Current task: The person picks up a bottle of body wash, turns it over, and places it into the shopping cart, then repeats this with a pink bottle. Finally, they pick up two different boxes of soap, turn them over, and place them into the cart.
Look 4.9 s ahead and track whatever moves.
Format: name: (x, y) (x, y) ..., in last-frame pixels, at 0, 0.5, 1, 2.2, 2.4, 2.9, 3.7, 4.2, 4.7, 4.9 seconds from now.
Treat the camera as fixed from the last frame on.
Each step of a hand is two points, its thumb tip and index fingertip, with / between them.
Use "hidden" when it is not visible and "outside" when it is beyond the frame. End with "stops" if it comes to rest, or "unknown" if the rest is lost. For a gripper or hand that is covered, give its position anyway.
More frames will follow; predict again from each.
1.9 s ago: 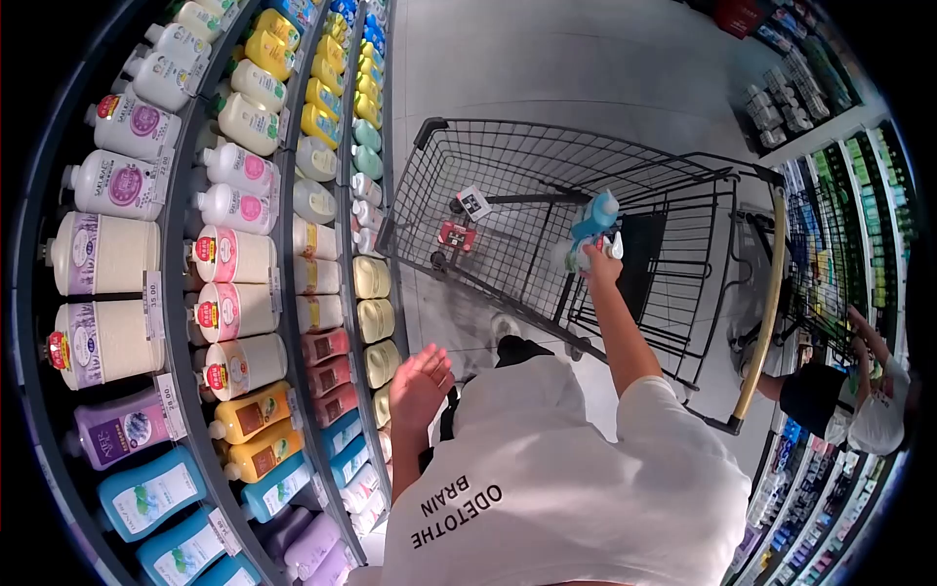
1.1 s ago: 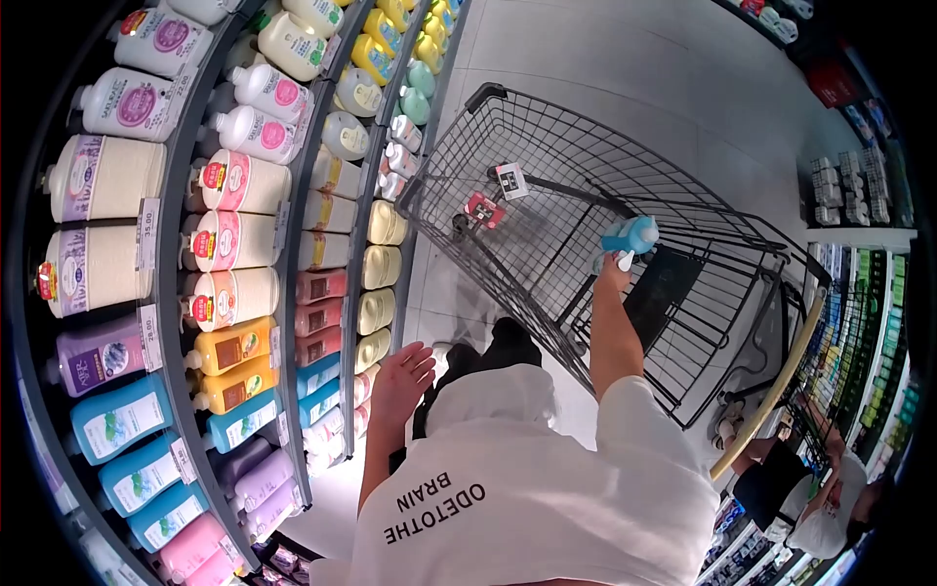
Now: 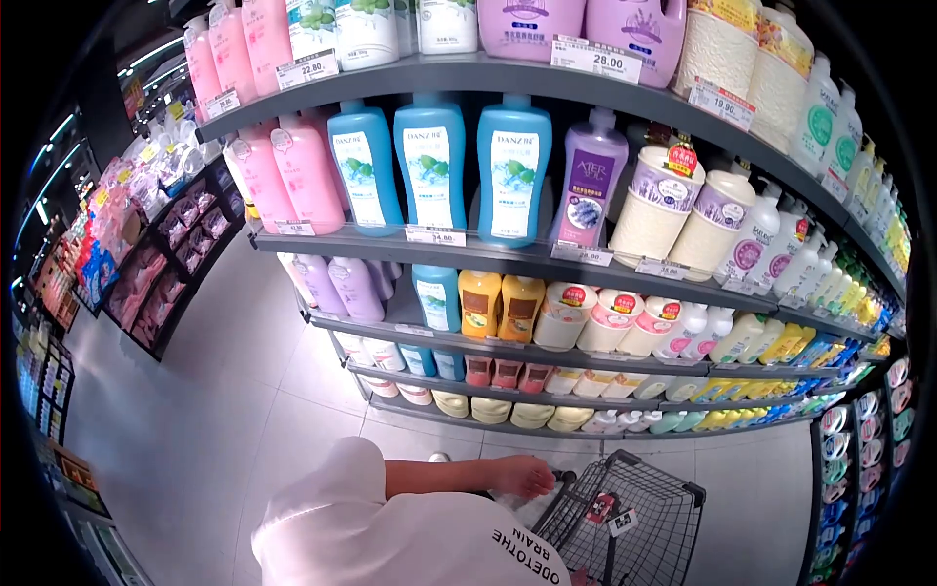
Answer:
left hand: (548, 474)/(550, 482) (544, 463)/(550, 472) (500, 450)/(519, 457) (485, 436)/(499, 443) (482, 440)/(499, 448) (482, 435)/(503, 443) (483, 430)/(501, 439) stops
right hand: (576, 570)/(582, 566) (668, 509)/(666, 500) (554, 429)/(544, 423) (528, 415)/(513, 405) stops

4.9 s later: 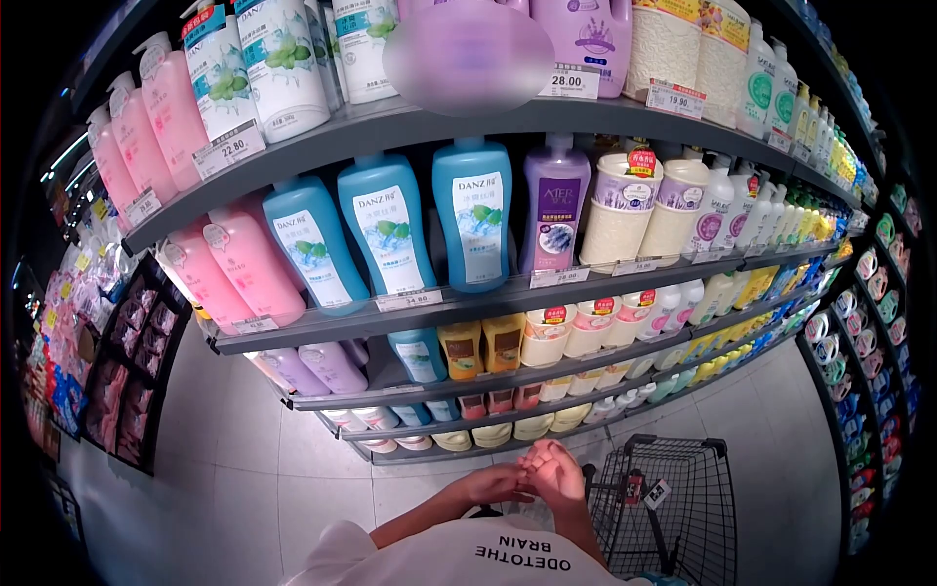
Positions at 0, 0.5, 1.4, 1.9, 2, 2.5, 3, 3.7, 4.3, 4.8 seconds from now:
left hand: (522, 471)/(541, 475) (519, 470)/(537, 474) (519, 470)/(539, 476) (516, 473)/(537, 478) (516, 474)/(537, 480) (515, 476)/(535, 479) (513, 472)/(533, 474) (517, 475)/(535, 471) (532, 480)/(556, 478) (582, 510)/(597, 511)
right hand: (555, 447)/(541, 446) (555, 446)/(541, 445) (553, 444)/(536, 445) (549, 446)/(532, 446) (550, 447)/(534, 446) (548, 447)/(534, 446) (547, 448)/(532, 446) (526, 454)/(515, 451) (536, 465)/(527, 463) (598, 499)/(590, 495)

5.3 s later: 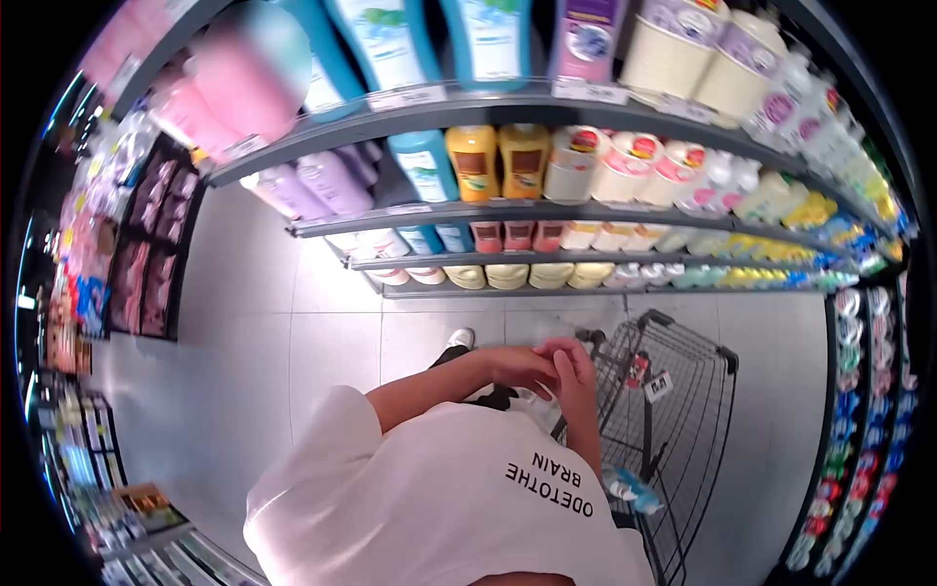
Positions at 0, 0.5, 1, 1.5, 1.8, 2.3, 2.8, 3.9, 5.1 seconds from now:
lavender DIFASO body wash pump bottle: (335, 183) (335, 183) (335, 183) (335, 183) (335, 183) (328, 189) (339, 190) (380, 261) (527, 322)
left hand: (560, 374)/(570, 380) (488, 312)/(502, 313) (397, 275)/(409, 272) (339, 259)/(354, 259) (313, 214)/(338, 212) (322, 200)/(355, 195) (317, 191)/(349, 184) (315, 220)/(366, 235) (454, 267)/(512, 376)
right hand: (559, 352)/(548, 345) (473, 291)/(464, 289) (381, 268)/(377, 268) (347, 266)/(352, 263) (323, 190)/(341, 173) (298, 162)/(323, 142) (309, 182)/(333, 177) (425, 236)/(410, 236) (587, 353)/(616, 327)

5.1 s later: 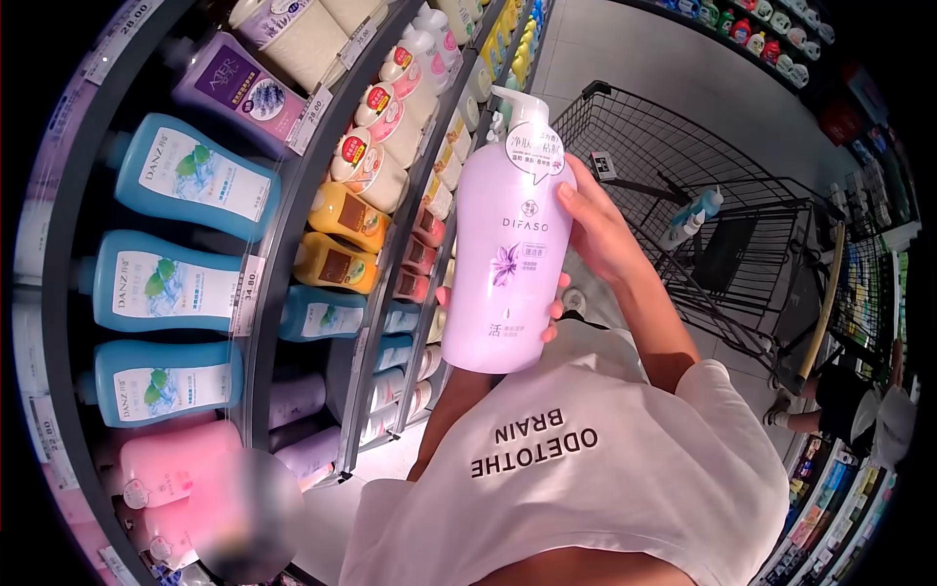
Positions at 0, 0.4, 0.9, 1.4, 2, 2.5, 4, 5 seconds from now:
lavender DIFASO body wash pump bottle: (509, 249) (486, 251) (479, 262) (517, 240) (560, 235) (564, 239) (618, 191) (649, 171)
left hand: (432, 295)/(561, 270) (423, 298)/(529, 258) (419, 312)/(527, 267) (526, 306)/(470, 214) (580, 314)/(499, 221) (574, 310)/(507, 226) (581, 199)/(543, 165) (633, 135)/(606, 123)
right hand: (559, 180)/(540, 155) (526, 182)/(505, 155) (517, 193)/(494, 158) (510, 253)/(516, 187) (609, 236)/(532, 201) (620, 227)/(526, 189) (684, 184)/(649, 159) (717, 196)/(672, 170)

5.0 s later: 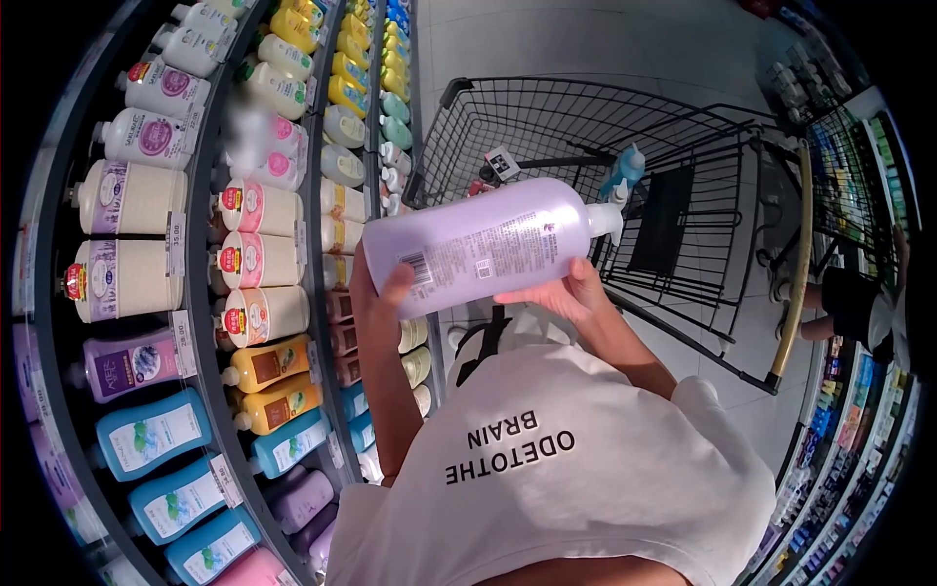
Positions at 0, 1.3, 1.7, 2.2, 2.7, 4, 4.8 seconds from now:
lavender DIFASO body wash pump bottle: (483, 246) (533, 222) (529, 225) (534, 226) (531, 225) (498, 240) (482, 267)
left hand: (407, 263)/(393, 232) (484, 326)/(479, 271) (487, 331)/(474, 275) (492, 332)/(479, 272) (485, 322)/(480, 268) (456, 298)/(512, 271) (443, 266)/(505, 261)
right hand: (574, 259)/(514, 228) (611, 158)/(562, 146) (603, 157)/(554, 148) (610, 158)/(560, 147) (606, 153)/(557, 143) (516, 196)/(515, 179) (501, 219)/(485, 223)

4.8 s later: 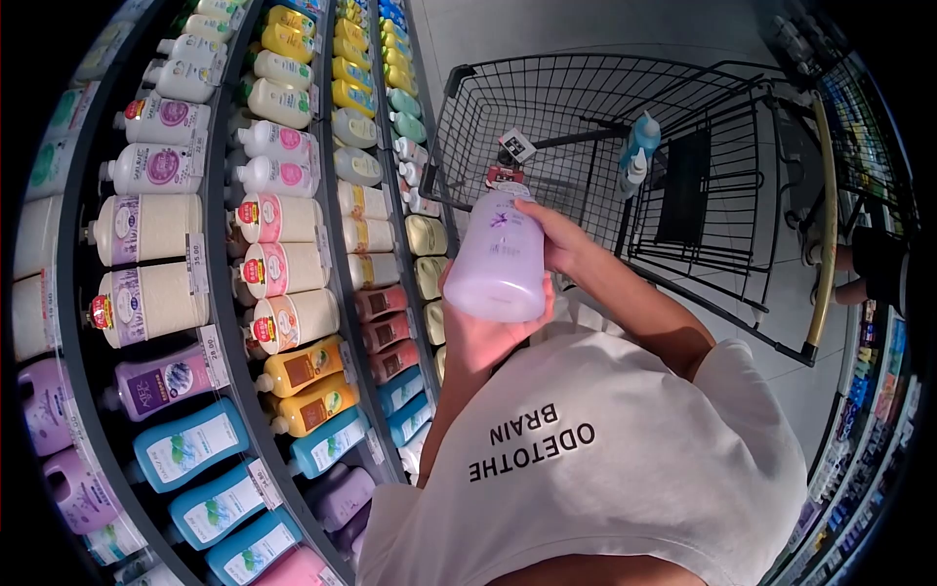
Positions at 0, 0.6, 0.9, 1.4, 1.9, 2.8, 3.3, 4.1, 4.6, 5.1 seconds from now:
lavender DIFASO body wash pump bottle: (499, 252) (517, 242) (522, 216) (471, 224) (453, 276) (389, 382) (372, 473) (383, 545) (397, 531) (410, 517)
left hand: (456, 255)/(520, 244) (471, 254)/(543, 248) (498, 291)/(531, 250) (543, 283)/(496, 210) (502, 319)/(467, 257) unknown
right hand: (514, 201)/(499, 207) (533, 189)/(513, 195) (542, 166)/(528, 136) (505, 272)/(472, 161) (421, 308)/(404, 251) (377, 365)/(346, 344) (370, 477)/(344, 456) (397, 556)/(374, 538) (419, 562)/(391, 543) (427, 528)/(398, 511)

